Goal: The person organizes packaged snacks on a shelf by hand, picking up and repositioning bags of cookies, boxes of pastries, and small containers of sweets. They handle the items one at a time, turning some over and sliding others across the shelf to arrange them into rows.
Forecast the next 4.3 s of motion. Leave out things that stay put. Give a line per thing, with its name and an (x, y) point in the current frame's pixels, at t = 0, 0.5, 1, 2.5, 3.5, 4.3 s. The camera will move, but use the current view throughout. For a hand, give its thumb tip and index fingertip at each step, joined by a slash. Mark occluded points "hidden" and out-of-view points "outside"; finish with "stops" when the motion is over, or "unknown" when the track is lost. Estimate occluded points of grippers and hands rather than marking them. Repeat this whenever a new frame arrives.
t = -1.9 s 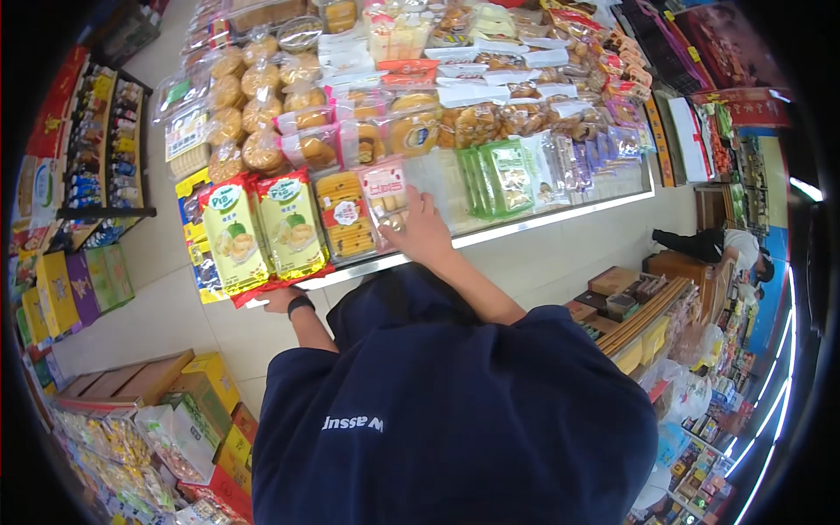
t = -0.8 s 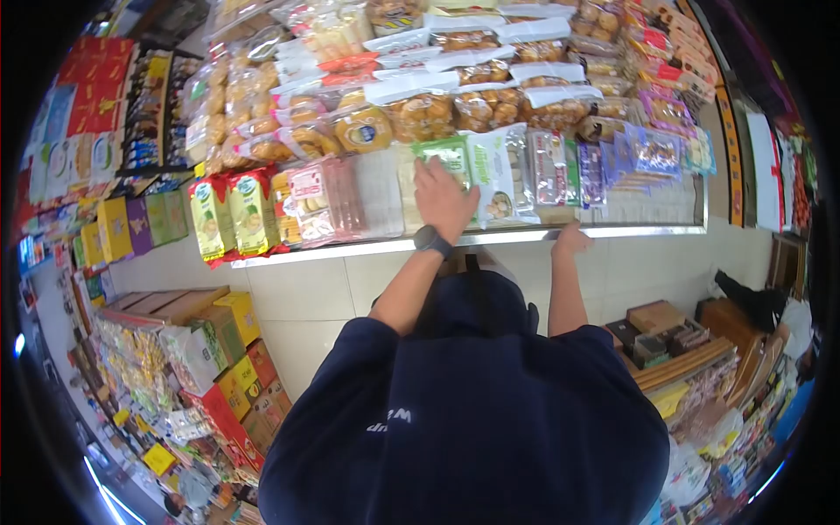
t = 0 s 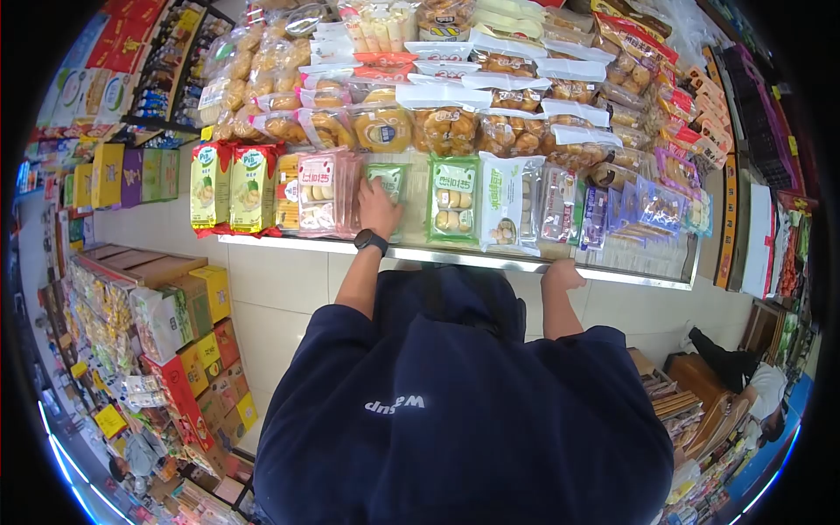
light green pastry pack: (453, 199) (453, 199) (413, 194) (381, 193) hidden hidden
light green pastry pack: hidden hidden (452, 198) (452, 198) (374, 193) (369, 194)
left hand: (396, 204)/(377, 178) (436, 190)/(423, 180) (393, 185)/(387, 188) (404, 186)/(390, 159) (354, 182)/(355, 184) (418, 197)/(407, 162)

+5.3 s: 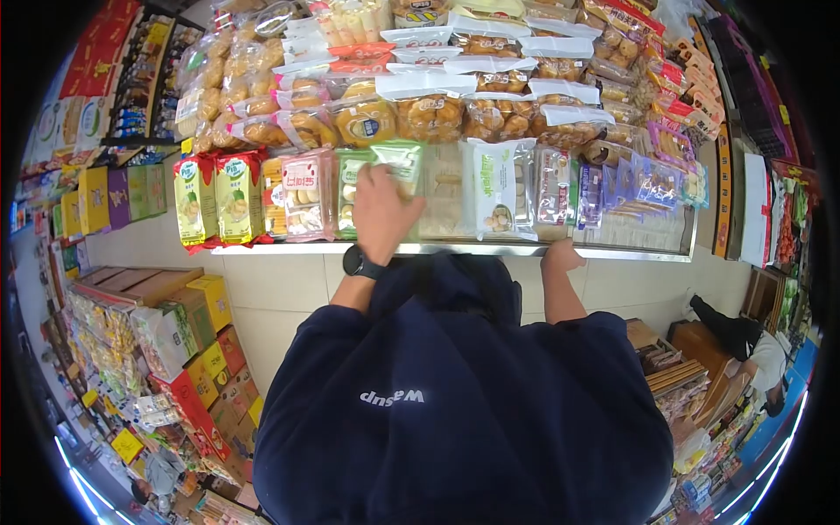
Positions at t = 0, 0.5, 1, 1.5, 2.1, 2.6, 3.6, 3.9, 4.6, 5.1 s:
light green pastry pack: (396, 180) (359, 191) (356, 189) stops
white and green pastry bag: (501, 189) (501, 189) (501, 189) (499, 188) (422, 190) (421, 193) (419, 192) hidden hidden hidden
white and green pastry bag: hidden hidden hidden hidden (492, 188) (492, 188) (487, 187) (435, 191) (418, 195) (420, 194)
left hand: (413, 197)/(385, 171) (377, 195)/(345, 165) (380, 197)/(345, 163) (493, 196)/(478, 191) (407, 202)/(395, 203) (439, 203)/(426, 173) (470, 182)/(459, 183) (418, 189)/(408, 192) (454, 206)/(440, 166) (458, 198)/(452, 162)

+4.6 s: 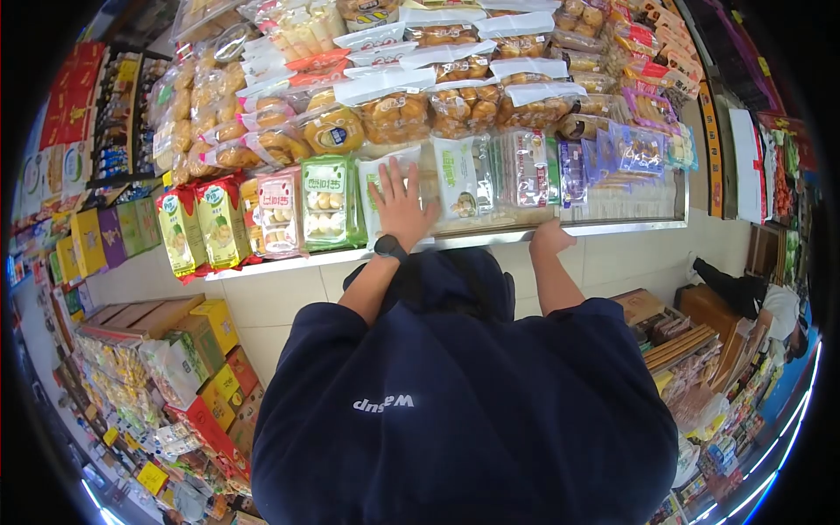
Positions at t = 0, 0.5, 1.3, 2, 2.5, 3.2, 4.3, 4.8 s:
white and green pastry bag: (465, 179) (465, 179) (465, 182) (385, 197) stops
clear sweets pack with red label: (530, 168) (530, 168) (530, 168) (530, 168) (530, 168) (530, 168) (476, 183) (440, 192)
left hand: (431, 202)/(410, 164) (433, 193)/(421, 158) (440, 190)/(431, 170) (389, 200)/(365, 166) (415, 190)/(393, 146) (531, 185)/(509, 149) (459, 239)/(450, 230) (451, 238)/(442, 231)
right hand: (557, 220)/(569, 235) (557, 220)/(569, 234) (557, 221)/(568, 235) (556, 221)/(567, 235) (557, 221)/(567, 232) (546, 222)/(552, 228) (497, 194)/(499, 193) (455, 204)/(461, 199)

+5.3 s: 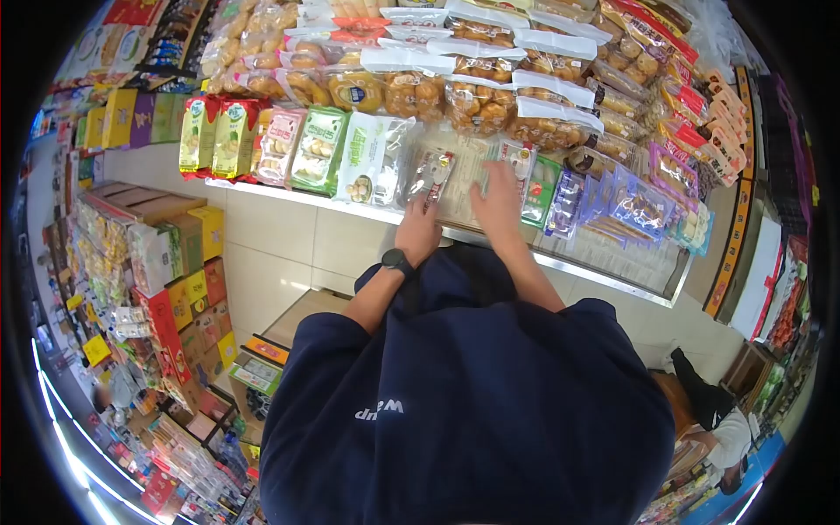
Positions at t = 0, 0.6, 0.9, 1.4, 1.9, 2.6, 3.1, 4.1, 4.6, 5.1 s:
clear sweets pack with red label: (513, 171) (507, 179) (470, 178) (430, 171) (436, 172) (435, 172) (433, 173) hidden hidden hidden
clear sweets pack with red label: hidden hidden (513, 178) (513, 178) (513, 178) (513, 178) (514, 173) (437, 168) (437, 168) (435, 179)
clear sweets pack with red label: hidden hidden hidden hidden hidden hidden hidden (506, 177) (506, 177) (482, 174)
left hand: (437, 225)/(433, 199) (436, 189)/(422, 173) (433, 200)/(415, 176) (440, 201)/(411, 175) (446, 201)/(422, 167) (444, 199)/(419, 166) (449, 211)/(420, 169) (435, 179)/(420, 168) (445, 189)/(417, 163) (419, 173)/(412, 171)
right hand: (474, 184)/(488, 160) (521, 182)/(527, 181) (481, 184)/(485, 185) (443, 184)/(444, 183) (438, 196)/(442, 179) (436, 201)/(444, 178) (490, 186)/(534, 162) (426, 187)/(449, 167) (470, 187)/(495, 161) (492, 179)/(521, 156)

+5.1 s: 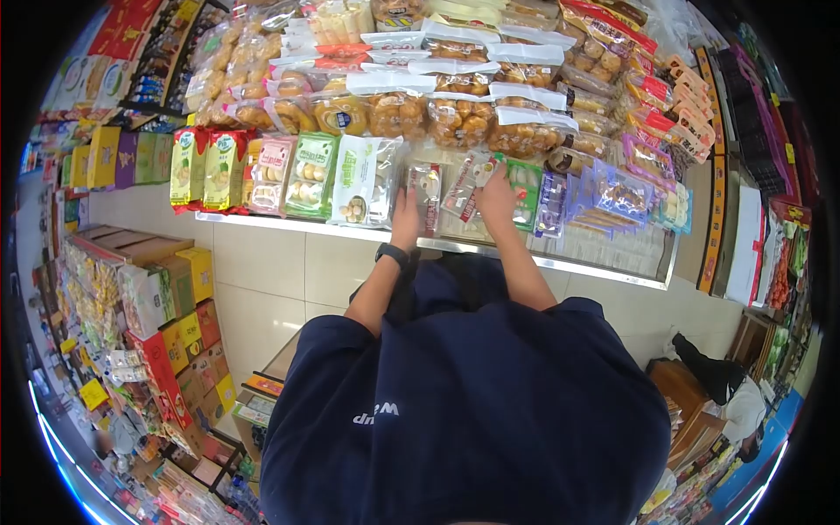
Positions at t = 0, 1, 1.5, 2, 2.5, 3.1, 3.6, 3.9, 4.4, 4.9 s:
clear sweets pack with red label: (470, 185) (424, 188) (422, 187) (423, 185) (421, 185) (418, 187) (418, 187) hidden hidden hidden
small dark green sweets pack: hidden (489, 186) (489, 186) (489, 186) (489, 186) (490, 183) (473, 181) (415, 179) stops
left hand: (410, 190)/(402, 190) (427, 191)/(407, 185) (426, 180)/(403, 176) (440, 190)/(408, 174) (445, 202)/(422, 179) (437, 223)/(427, 187) (425, 217)/(417, 182) (411, 213)/(404, 179) (428, 212)/(409, 186) (434, 215)/(416, 189)
right hand: (480, 189)/(505, 164) (428, 212)/(429, 205) (420, 200)/(422, 197) (420, 201)/(414, 194) (456, 204)/(473, 182) (461, 203)/(487, 173) (445, 200)/(479, 169) (411, 214)/(426, 179) (426, 212)/(441, 183) (459, 203)/(481, 179)

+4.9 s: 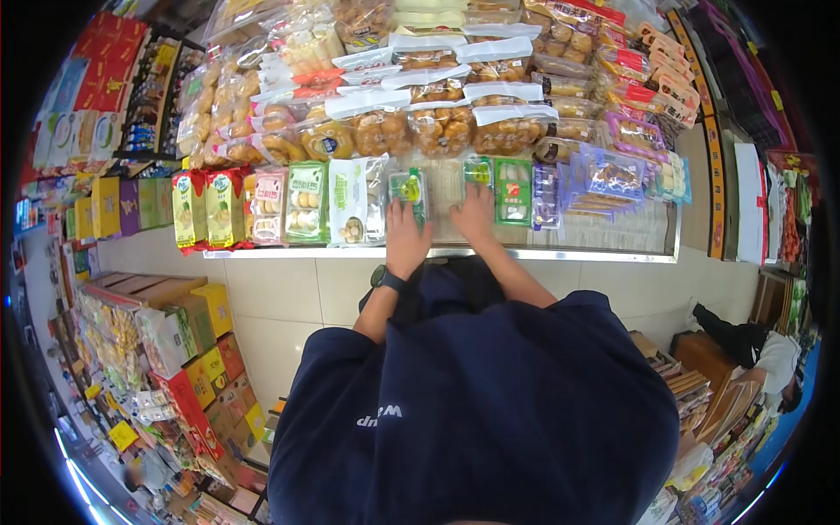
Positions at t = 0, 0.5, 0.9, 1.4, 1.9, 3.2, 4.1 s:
small dark green sweets pack: (478, 184) (478, 184) (476, 184) (473, 184) (401, 192) (406, 193) hidden
small dark green sweets pack: hidden hidden hidden hidden (470, 187) (475, 182) (404, 187)
right hand: (453, 209)/(471, 182) (455, 207)/(468, 176) (452, 208)/(454, 177) (455, 206)/(481, 172) (402, 224)/(413, 188) (452, 208)/(480, 175) (405, 220)/(427, 180)

